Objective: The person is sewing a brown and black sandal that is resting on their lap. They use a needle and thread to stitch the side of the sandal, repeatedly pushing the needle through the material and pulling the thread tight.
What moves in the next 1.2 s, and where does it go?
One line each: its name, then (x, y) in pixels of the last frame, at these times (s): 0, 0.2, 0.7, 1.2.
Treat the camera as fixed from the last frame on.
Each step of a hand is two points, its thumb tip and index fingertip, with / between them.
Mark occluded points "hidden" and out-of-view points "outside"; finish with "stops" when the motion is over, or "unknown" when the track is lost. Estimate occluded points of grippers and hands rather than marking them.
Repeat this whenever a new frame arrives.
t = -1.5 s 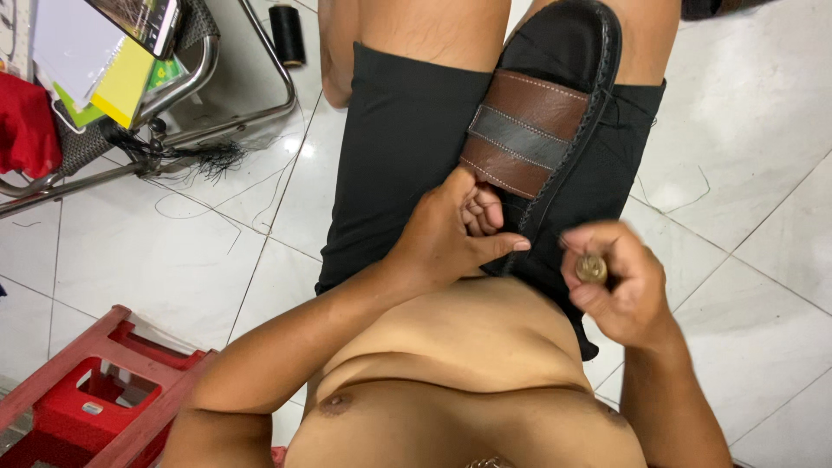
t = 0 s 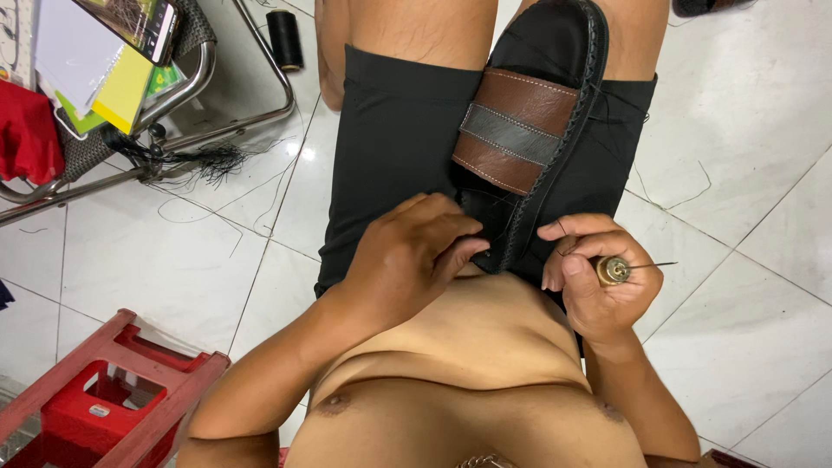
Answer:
sewing awl with brass-capped handle: (615, 270) (609, 254) (554, 279) (631, 275)
black stitching thread: (530, 237) (506, 218) (501, 257) (560, 250)
left hand: (484, 238)/(480, 232) (452, 260)/(454, 260) (489, 285)/(493, 285) (498, 197)/(495, 202)
right hand: (569, 254)/(572, 261) (566, 250)/(569, 244) (492, 271)/(505, 263) (582, 264)/(583, 248)

